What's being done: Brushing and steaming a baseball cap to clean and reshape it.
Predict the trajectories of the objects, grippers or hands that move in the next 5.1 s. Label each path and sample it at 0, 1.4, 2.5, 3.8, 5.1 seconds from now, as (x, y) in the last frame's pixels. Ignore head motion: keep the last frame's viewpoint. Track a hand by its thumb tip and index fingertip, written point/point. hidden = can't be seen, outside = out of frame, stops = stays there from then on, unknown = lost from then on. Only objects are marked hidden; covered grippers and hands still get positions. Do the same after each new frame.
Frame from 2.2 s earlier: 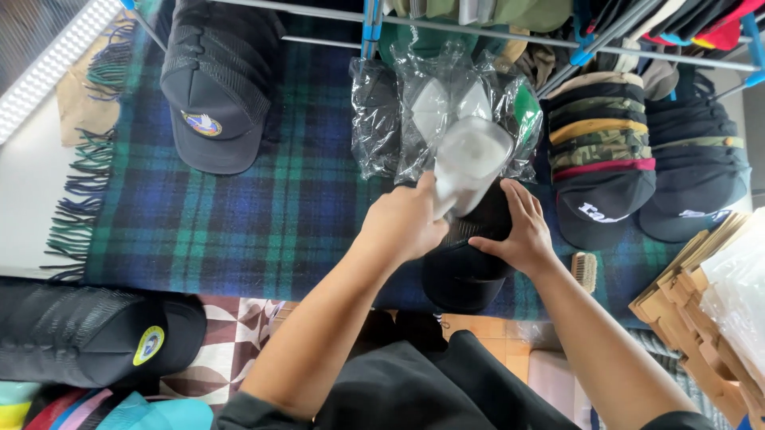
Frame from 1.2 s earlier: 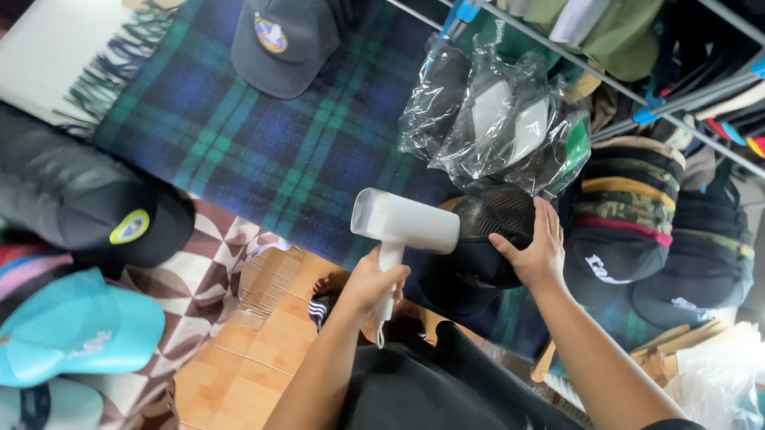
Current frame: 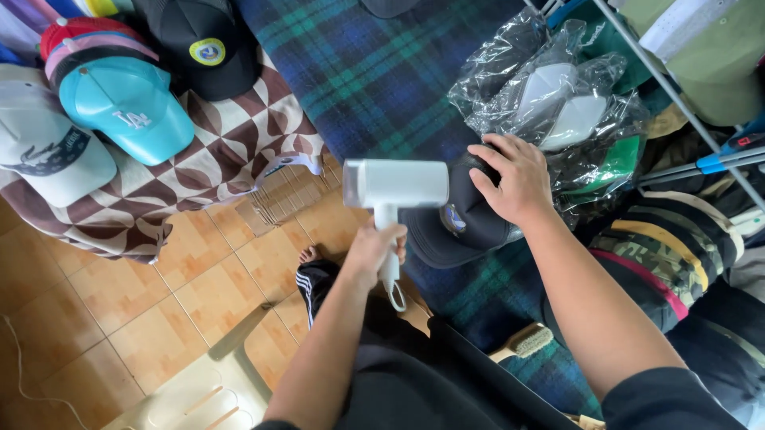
white handheld steamer: (393, 191) (445, 281) (501, 151) (439, 139) (396, 246)
left hand: (406, 232)/(401, 226) (479, 313)/(472, 309) (477, 196)/(455, 146) (443, 163)/(419, 146) (401, 272)/(392, 278)
right hand: (471, 171)/(468, 149) (492, 159)/(480, 143) (535, 143)/(517, 118) (496, 158)/(485, 143) (480, 164)/(485, 145)

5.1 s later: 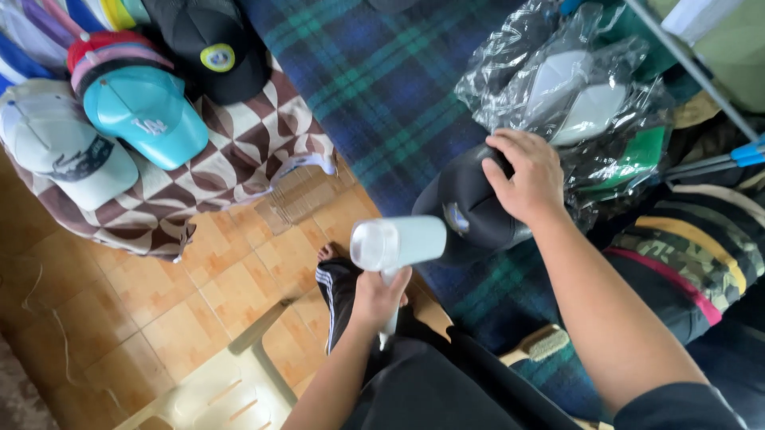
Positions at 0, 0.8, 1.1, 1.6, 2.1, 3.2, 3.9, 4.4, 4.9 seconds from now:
white handheld steamer: (397, 246) (476, 301) (505, 305) (552, 277) (549, 284) stops
wooden brush: (535, 346) (535, 346) (535, 346) (533, 346) (538, 402) (505, 279) (487, 337) (534, 360) (554, 355)
left hand: (405, 272)/(396, 278) (452, 321)/(452, 276) (474, 328)/(485, 274) (515, 302)/(546, 270) (454, 296)/(467, 278) (418, 223)/(424, 220) (415, 223)/(423, 224) (414, 207)/(421, 209) (447, 155)/(452, 140)
right hand: (483, 159)/(488, 140) (501, 168)/(499, 156) (565, 321)/(557, 312) (503, 353)/(535, 359) (521, 415)/(527, 417) (468, 281)/(510, 285) (451, 346)/(489, 350) (511, 361)/(532, 370) (513, 274)/(524, 265)

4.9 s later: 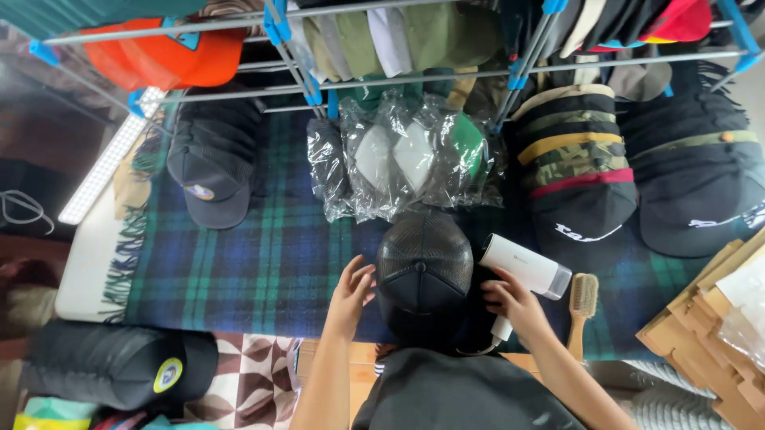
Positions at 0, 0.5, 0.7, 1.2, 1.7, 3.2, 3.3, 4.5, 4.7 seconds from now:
black mesh cap with blue and gold emblem: (423, 272) (427, 276) (432, 290) (472, 352) (432, 308) (499, 272) (502, 275) (280, 270) (242, 274)
left hand: (369, 275)/(361, 257) (376, 286)/(365, 251) (376, 294)/(369, 257) (412, 347)/(410, 341) (388, 288)/(390, 286) (436, 266)/(466, 246) (437, 269)/(460, 246) (226, 262)/(254, 247) (190, 277)/(219, 256)
right hand: (496, 287)/(495, 270) (483, 277)/(486, 242) (496, 275)/(490, 248) (541, 300)/(540, 290) (487, 275)/(482, 273) (568, 226)/(528, 228) (571, 229)/(528, 233) (330, 224)/(311, 242) (270, 227)/(260, 247)

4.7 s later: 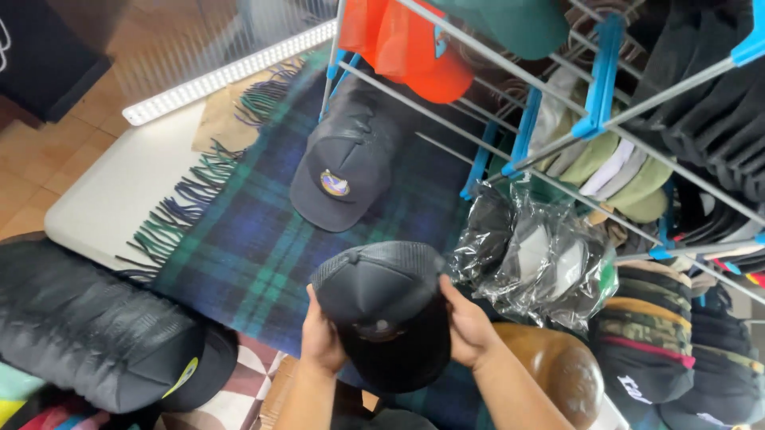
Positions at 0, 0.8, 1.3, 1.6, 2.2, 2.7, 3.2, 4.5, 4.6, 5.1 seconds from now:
black mesh cap with blue and gold emblem: (382, 311) (341, 198) (340, 188) (338, 191) (338, 193) (336, 194) (337, 196) (330, 188) stops
left hand: (312, 284)/(349, 272) (295, 205)/(285, 192) (320, 205)/(295, 181) (294, 177)/(286, 167) (287, 154)/(297, 152) (298, 123)/(312, 119) (297, 133)/(313, 129) outside outside (153, 416)/(164, 409)
right hand: (441, 279)/(405, 287) (376, 218)/(375, 215) (370, 174)/(388, 176) (390, 181)/(399, 181) (390, 191)/(399, 187) (401, 195)/(402, 191) (379, 183)/(390, 176) (358, 413)/(352, 398) (351, 409)/(348, 396) (185, 364)/(213, 331)

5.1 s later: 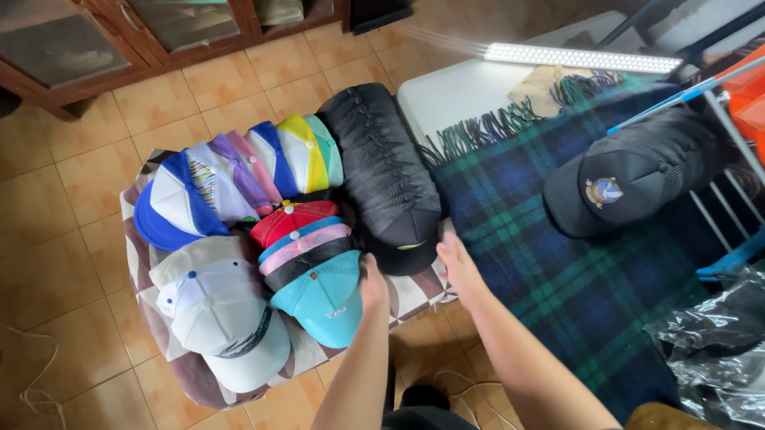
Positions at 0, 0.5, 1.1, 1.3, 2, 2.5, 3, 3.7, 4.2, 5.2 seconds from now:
black mesh cap with yellow badge: (405, 236) (415, 242) outside outside outside outside outside outside stops
left hand: (373, 262)/(367, 265) (407, 272)/(386, 260) (553, 373)/(555, 360) outside outside/(714, 422) outside/(682, 428) outside/(661, 419) outside/(554, 405) (468, 335)/(468, 323) (423, 283)/(389, 272)
right hand: (440, 241)/(449, 235) (441, 226)/(440, 212) outside/(559, 413) outside outside outside outside outside (536, 392)/(522, 378) (356, 90)/(357, 67)

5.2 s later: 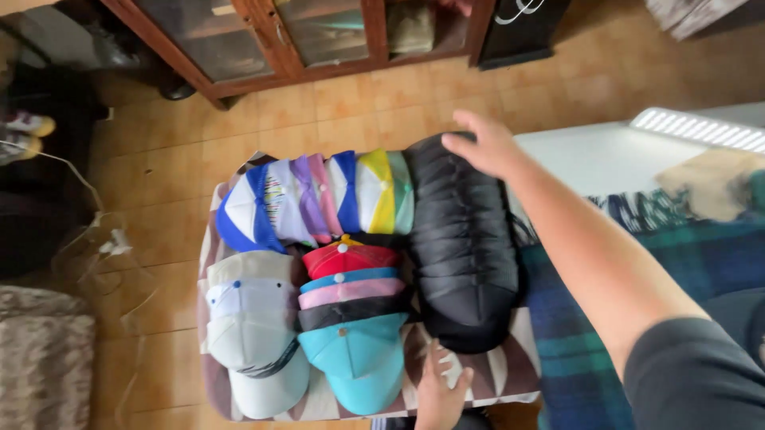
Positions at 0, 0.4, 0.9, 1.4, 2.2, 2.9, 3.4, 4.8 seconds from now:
stack of black caps with yellow badges: (461, 239) (463, 252) (480, 319) outside outside outside outside outside
left hand: (469, 371)/(434, 341) (456, 355)/(439, 352) (439, 333)/(426, 318) outside outside outside outside outside
right hand: (445, 140)/(456, 114) (434, 189)/(462, 157) (474, 340)/(496, 317) outside outside outside outside outside

